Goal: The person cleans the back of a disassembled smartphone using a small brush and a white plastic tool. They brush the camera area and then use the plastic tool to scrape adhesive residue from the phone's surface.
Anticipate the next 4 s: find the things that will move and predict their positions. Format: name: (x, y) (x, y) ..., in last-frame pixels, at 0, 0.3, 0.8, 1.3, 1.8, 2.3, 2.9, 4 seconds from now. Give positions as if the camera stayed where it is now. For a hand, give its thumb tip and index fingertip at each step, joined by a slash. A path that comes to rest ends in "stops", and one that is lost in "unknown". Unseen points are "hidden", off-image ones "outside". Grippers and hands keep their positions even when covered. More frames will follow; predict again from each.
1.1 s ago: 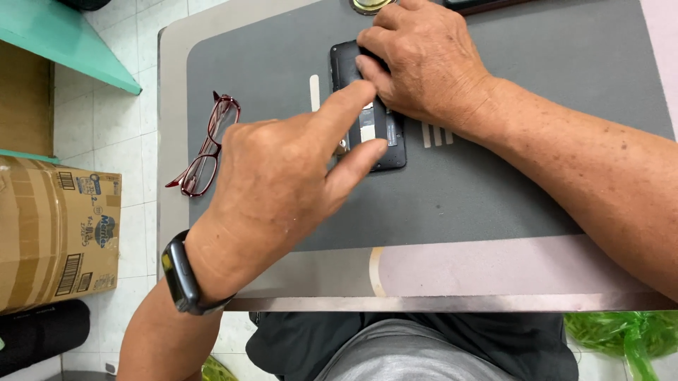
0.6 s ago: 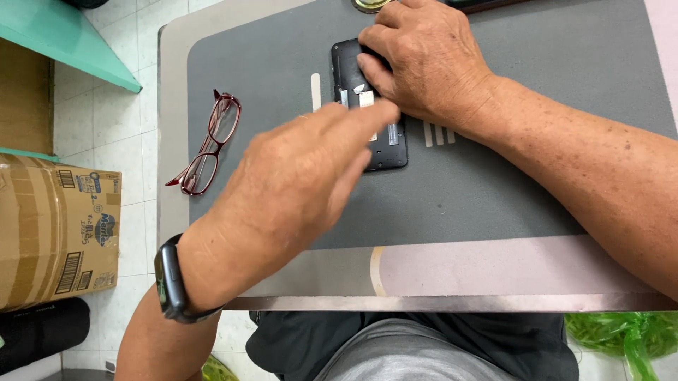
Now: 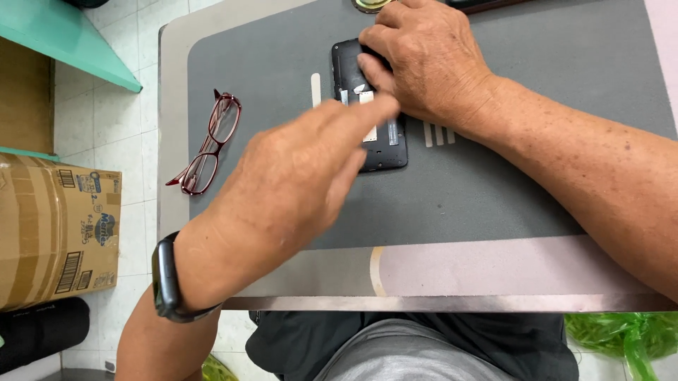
left hand: (353, 157)/(388, 109) (351, 158)/(381, 104) (345, 161)/(383, 109) (365, 141)/(373, 92) (341, 152)/(374, 94) (366, 137)/(358, 122) (340, 150)/(371, 104) (344, 165)/(404, 121)

